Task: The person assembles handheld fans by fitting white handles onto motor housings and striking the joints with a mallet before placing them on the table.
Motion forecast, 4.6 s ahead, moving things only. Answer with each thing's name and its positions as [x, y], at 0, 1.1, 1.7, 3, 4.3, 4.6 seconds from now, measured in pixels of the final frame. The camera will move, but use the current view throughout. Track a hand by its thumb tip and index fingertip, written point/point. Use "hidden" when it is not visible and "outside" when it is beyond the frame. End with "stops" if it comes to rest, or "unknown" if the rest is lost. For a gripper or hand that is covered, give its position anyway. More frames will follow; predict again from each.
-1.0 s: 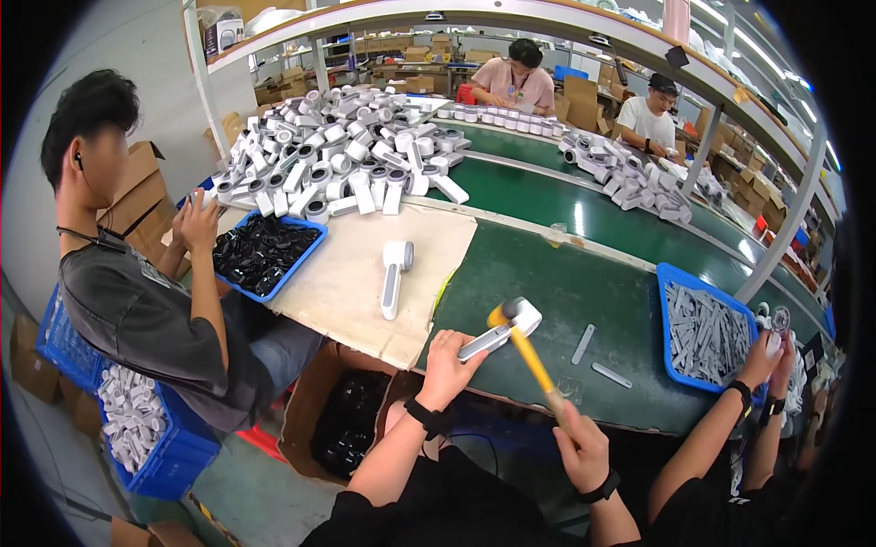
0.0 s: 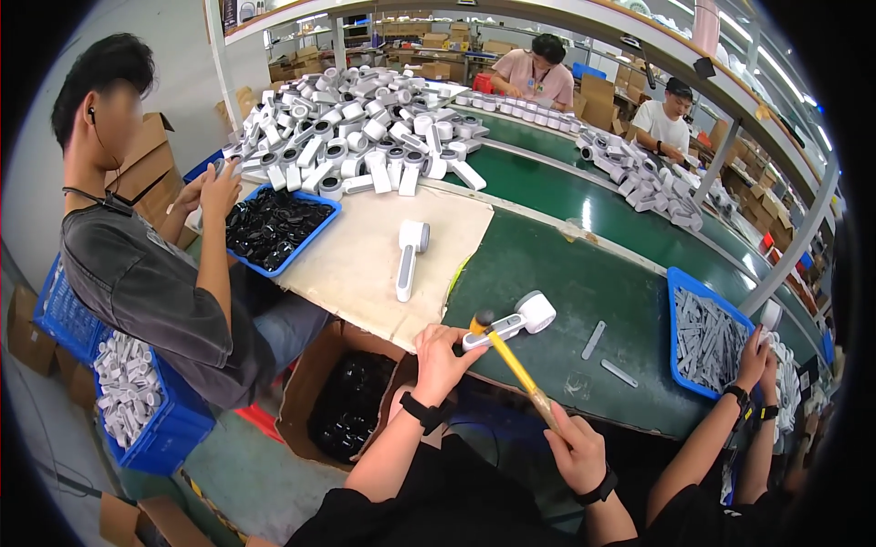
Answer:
yellow-handled mallet: [512, 362] [549, 348] [564, 348] [489, 360] [527, 349] [590, 367]
white handheld fan: [506, 325] [511, 322] [498, 312] [486, 318] [436, 280] [406, 257]
left hand: [481, 348]/[468, 335] [482, 348]/[471, 335] [462, 321]/[477, 318] [466, 341]/[450, 331] [414, 302]/[397, 296] [477, 291]/[471, 264]
right hand: [549, 434]/[554, 403] [570, 420]/[579, 389] [574, 428]/[590, 395] [533, 431]/[535, 400] [551, 423]/[559, 393] [580, 445]/[601, 418]

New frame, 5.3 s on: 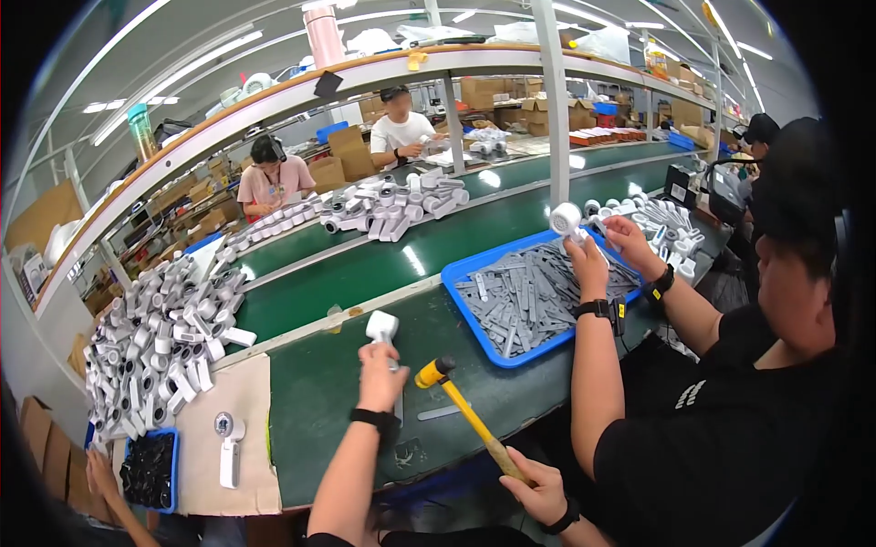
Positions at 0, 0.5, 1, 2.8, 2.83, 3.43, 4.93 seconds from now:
yellow-handled mallet: [467, 412] [377, 454] [357, 459] [369, 444] [370, 444] [365, 451] [366, 440]
white handheld fan: [383, 342] [336, 444] [333, 449] [329, 449] [330, 449] [308, 461] [314, 453]
left hand: [400, 369]/[390, 357] [332, 463]/[319, 453] [336, 466]/[324, 462] [333, 475]/[319, 470] [333, 475]/[318, 470] [318, 478]/[311, 475] [327, 467]/[308, 458]
right hand: [501, 481]/[508, 447] [442, 496]/[429, 468] [431, 497]/[410, 475] [441, 482]/[419, 461] [442, 481]/[420, 460] [440, 493]/[421, 465] [428, 486]/[415, 458]

